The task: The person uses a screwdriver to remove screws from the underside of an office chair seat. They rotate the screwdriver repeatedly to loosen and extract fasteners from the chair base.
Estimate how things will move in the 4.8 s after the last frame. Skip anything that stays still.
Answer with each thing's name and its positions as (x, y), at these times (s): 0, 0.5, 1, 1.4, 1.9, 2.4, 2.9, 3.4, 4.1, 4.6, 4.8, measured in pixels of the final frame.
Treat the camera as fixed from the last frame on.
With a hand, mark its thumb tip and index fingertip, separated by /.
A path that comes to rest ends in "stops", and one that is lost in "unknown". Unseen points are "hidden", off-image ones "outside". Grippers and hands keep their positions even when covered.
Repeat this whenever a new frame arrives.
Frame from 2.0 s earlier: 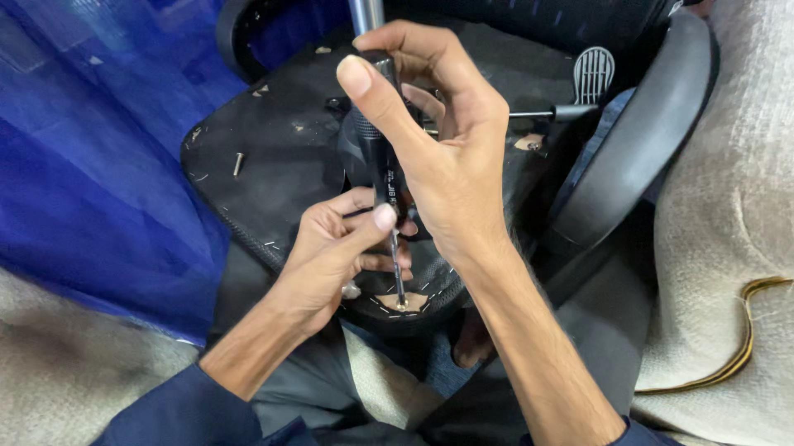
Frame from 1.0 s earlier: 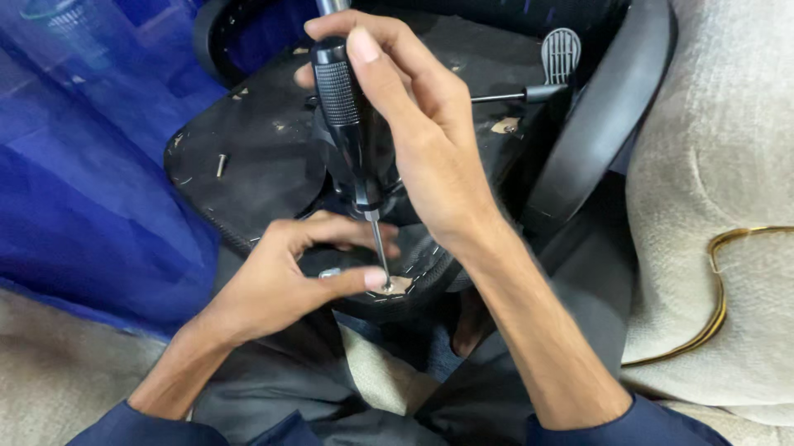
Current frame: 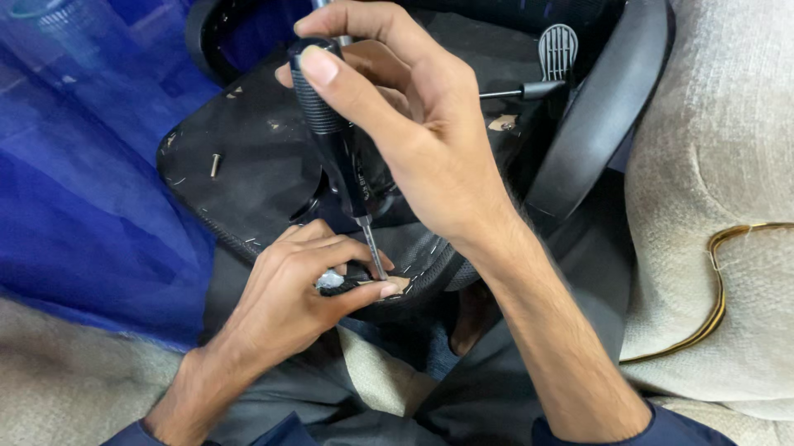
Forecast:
left hand: (389, 297)/(378, 272) (381, 257)/(391, 250) (364, 241)/(389, 232) (367, 242)/(380, 237) (362, 241)/(386, 232) (379, 244)/(379, 238) (355, 206)/(376, 186) (320, 173)/(376, 182) (350, 192)/(365, 184) (338, 180)/(370, 182) (331, 182)/(371, 182)
right hand: (321, 75)/(308, 41) (329, 63)/(300, 52) (330, 75)/(316, 43) (332, 83)/(320, 39) (317, 104)/(328, 57) (312, 119)/(331, 76) (347, 91)/(330, 79) (327, 116)/(317, 94) (335, 117)/(321, 142) (337, 127)/(315, 104) (325, 121)/(314, 80)

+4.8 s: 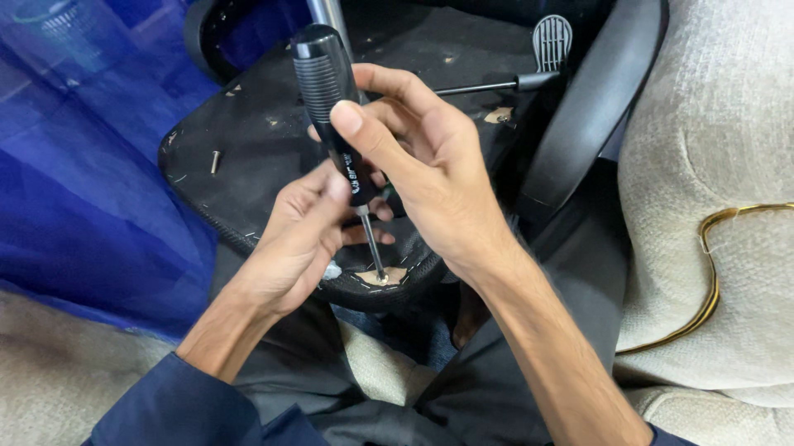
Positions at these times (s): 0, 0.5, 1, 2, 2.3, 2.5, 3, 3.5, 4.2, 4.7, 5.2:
black-handled screwdriver: (344, 144) (349, 144) (346, 143) (357, 140) stops
left hand: (340, 171)/(379, 173) (345, 180)/(384, 176) (351, 186)/(375, 169) (356, 182)/(383, 177) (348, 170)/(391, 174) (357, 177)/(389, 177) (359, 176)/(395, 183) (363, 177)/(399, 184) (346, 164)/(399, 180) (343, 169)/(403, 193) (339, 169)/(399, 185)
right hand: (339, 108)/(328, 70) (353, 108)/(343, 75) (337, 114)/(334, 76) (338, 116)/(337, 107) (374, 95)/(348, 75) (341, 109)/(339, 87) (343, 102)/(338, 91) (335, 103)/(335, 81) (365, 73)/(354, 51) (360, 57)/(351, 50) (361, 62)/(352, 54)

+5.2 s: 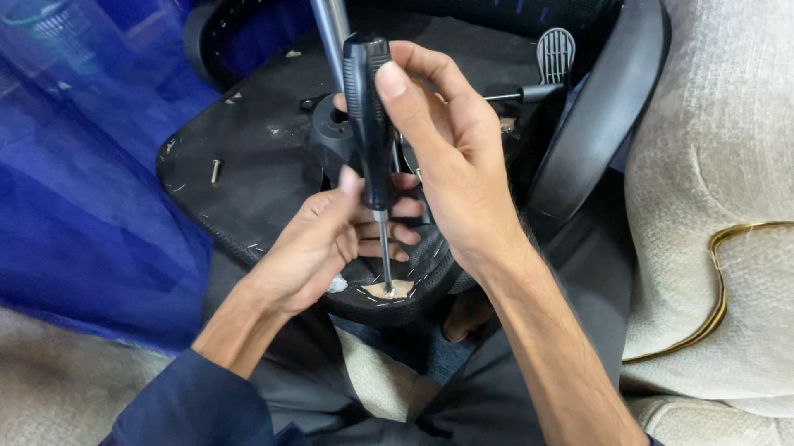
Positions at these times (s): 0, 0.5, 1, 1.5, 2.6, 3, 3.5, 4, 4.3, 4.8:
left hand: (349, 177)/(407, 192) (356, 178)/(408, 192) (355, 179)/(409, 195) (356, 180)/(405, 188) (371, 188)/(398, 184) (358, 176)/(402, 188) (368, 184)/(399, 187) (367, 182)/(396, 196) stops
right hand: (390, 72)/(373, 63) (386, 75)/(367, 59) (383, 74)/(361, 65) (383, 68)/(358, 68) (367, 85)/(346, 79) (388, 76)/(347, 106) (388, 75)/(350, 97) (366, 81)/(347, 71) (381, 75)/(363, 55) (395, 72)/(372, 55)

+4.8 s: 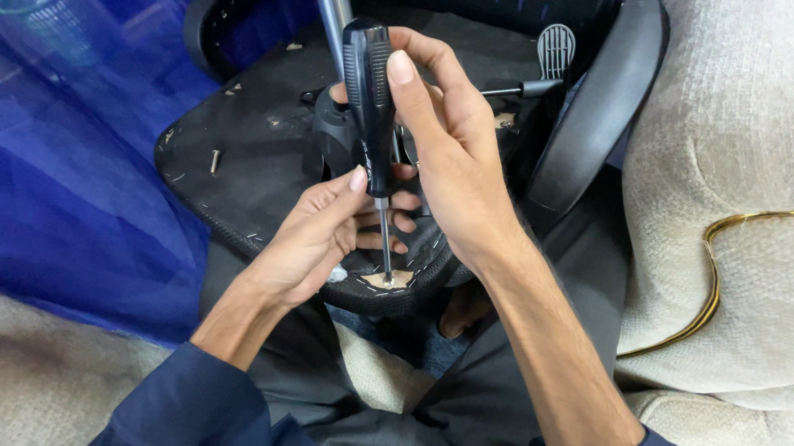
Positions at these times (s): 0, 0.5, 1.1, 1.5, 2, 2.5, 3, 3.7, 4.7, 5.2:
left hand: (361, 173)/(407, 179) (353, 166)/(407, 179) (358, 168)/(402, 178) (355, 166)/(405, 183) (357, 170)/(408, 180) (357, 170)/(410, 182) (355, 168)/(407, 181) (367, 181)/(402, 181) (370, 187)/(402, 181) (356, 181)/(406, 176)
right hand: (398, 62)/(375, 46) (385, 63)/(365, 43) (392, 61)/(359, 53) (387, 70)/(364, 54) (381, 71)/(363, 61) (402, 69)/(371, 49) (384, 72)/(369, 54) (367, 82)/(350, 65) (359, 90)/(352, 48) (366, 83)/(367, 61)

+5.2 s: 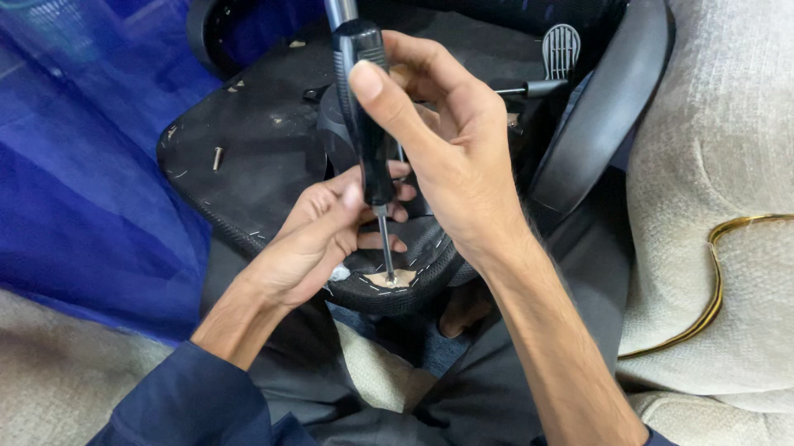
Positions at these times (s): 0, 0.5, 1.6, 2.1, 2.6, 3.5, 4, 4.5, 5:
left hand: (356, 181)/(406, 176) (351, 171)/(404, 181) (351, 169)/(407, 185) (360, 174)/(409, 183) (363, 175)/(411, 184) (345, 166)/(401, 177) (348, 171)/(402, 176) (346, 168)/(402, 180) (354, 169)/(409, 179)
right hand: (367, 82)/(369, 61) (371, 76)/(369, 47) (396, 58)/(365, 51) (400, 62)/(368, 53) (397, 58)/(363, 51) (381, 66)/(376, 40) (377, 56)/(364, 37) (379, 67)/(368, 46) (380, 69)/(365, 45)

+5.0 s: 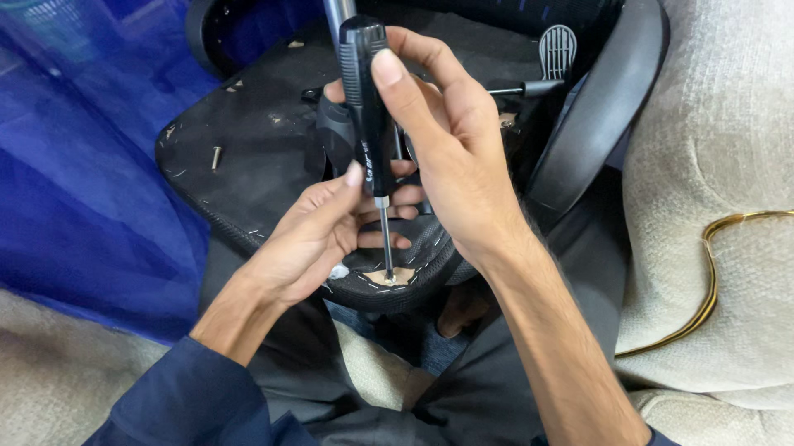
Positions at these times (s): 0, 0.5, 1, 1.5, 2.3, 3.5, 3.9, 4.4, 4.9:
left hand: (354, 166)/(409, 177) (357, 169)/(407, 179) (360, 171)/(406, 177) (360, 167)/(407, 176) (353, 168)/(409, 177) (358, 168)/(406, 181) (363, 171)/(411, 178) (365, 159)/(419, 161) (363, 161)/(417, 159)
right hand: (381, 65)/(366, 41) (379, 69)/(364, 53) (383, 63)/(360, 52) (392, 59)/(363, 48) (370, 66)/(362, 42) (396, 56)/(358, 54) (392, 55)/(364, 47) (397, 44)/(366, 37) (373, 43)/(346, 41)

